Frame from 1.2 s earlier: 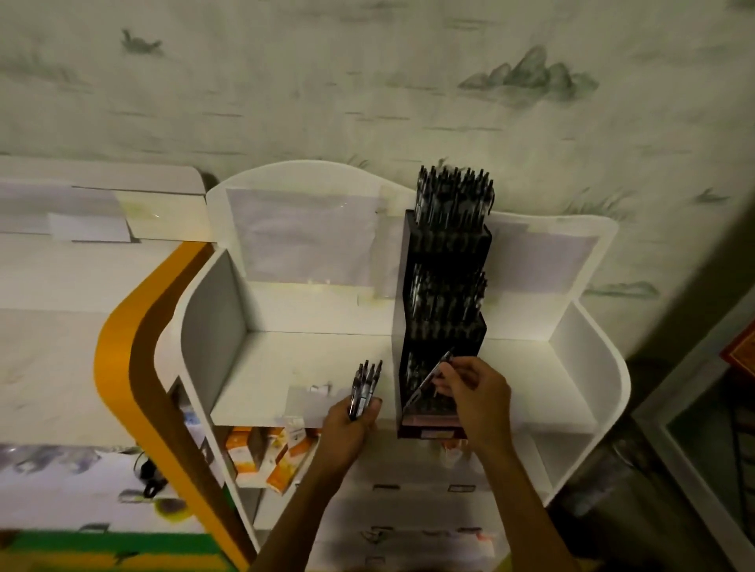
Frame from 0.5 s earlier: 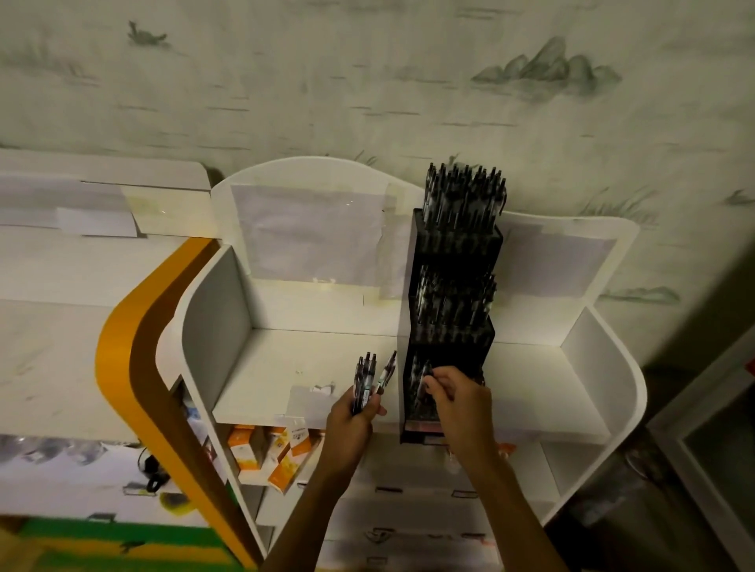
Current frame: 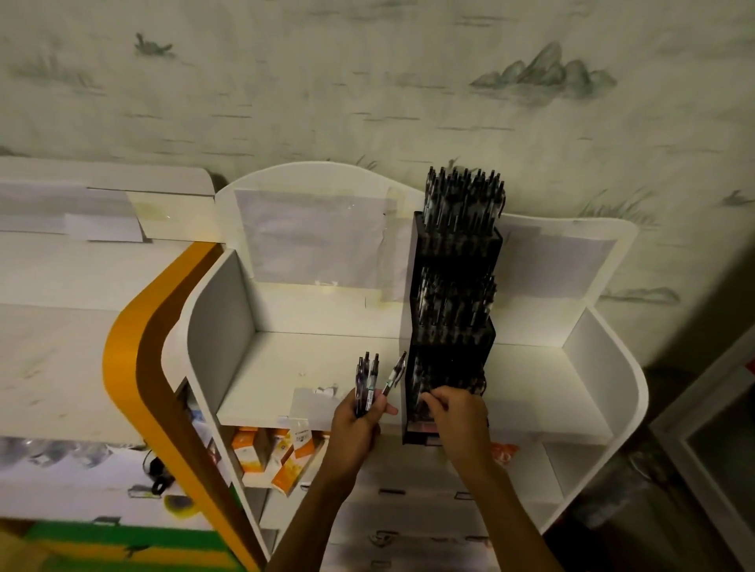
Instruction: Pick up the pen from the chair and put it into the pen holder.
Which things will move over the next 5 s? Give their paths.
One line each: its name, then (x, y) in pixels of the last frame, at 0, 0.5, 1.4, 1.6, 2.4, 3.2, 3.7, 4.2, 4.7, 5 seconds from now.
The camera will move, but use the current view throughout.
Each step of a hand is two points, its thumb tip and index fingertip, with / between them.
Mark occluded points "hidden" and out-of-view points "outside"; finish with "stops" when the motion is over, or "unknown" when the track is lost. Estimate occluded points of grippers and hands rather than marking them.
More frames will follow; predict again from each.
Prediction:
bunch of black pens: (366, 384) (389, 387) (375, 374) (372, 372) (392, 379) (381, 375) hidden hidden hidden hidden
black and clear pen: (394, 375) (420, 384) (441, 382) (438, 387) hidden hidden hidden hidden hidden hidden
black and clear pen: hidden hidden (384, 365) (380, 363) (415, 370) (457, 374) (457, 380) hidden hidden hidden
black and clear pen: hidden hidden hidden hidden hidden hidden (389, 361) (406, 366) (433, 377) (445, 378)
black and clear pen: hidden hidden hidden hidden hidden hidden (374, 378) (390, 378) (408, 379) (405, 377)
left hand: (380, 395)/(386, 402) (406, 397)/(411, 399) (380, 382)/(391, 391) (376, 383)/(388, 389) (400, 387)/(415, 394) (385, 382)/(394, 394) (381, 381)/(391, 389) (396, 385)/(406, 388) (424, 390)/(427, 397) (408, 384)/(415, 396)
right hand: (423, 393)/(426, 400) (427, 380)/(423, 383) (445, 376)/(442, 374) (439, 380)/(438, 376) (440, 383)/(437, 388) (468, 365)/(466, 360) (456, 377)/(455, 375) (445, 400)/(446, 402) (447, 364)/(442, 364) (471, 362)/(464, 358)

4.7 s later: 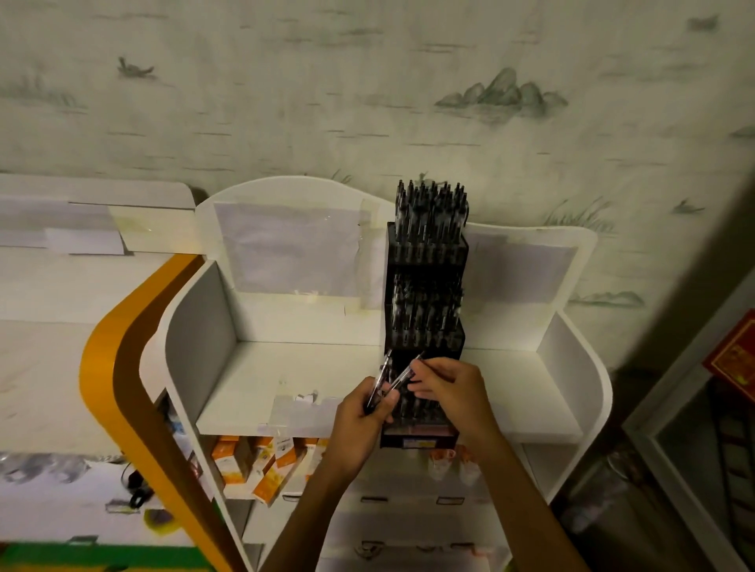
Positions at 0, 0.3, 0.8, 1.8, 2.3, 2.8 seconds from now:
black and clear pen: (402, 377) (414, 378) (437, 386) hidden hidden hidden
black and clear pen: (379, 380) (376, 378) (363, 379) (398, 376) (422, 371) (454, 383)
left hand: (394, 390)/(397, 397) (379, 385)/(386, 396) (366, 385)/(368, 390) (396, 384)/(403, 384) (413, 383)/(415, 380) (383, 377)/(379, 363)
right hand: (416, 364)/(412, 365) (438, 362)/(433, 359) (443, 375)/(440, 370) (429, 368)/(423, 360) (440, 361)/(436, 357) (455, 375)/(454, 365)

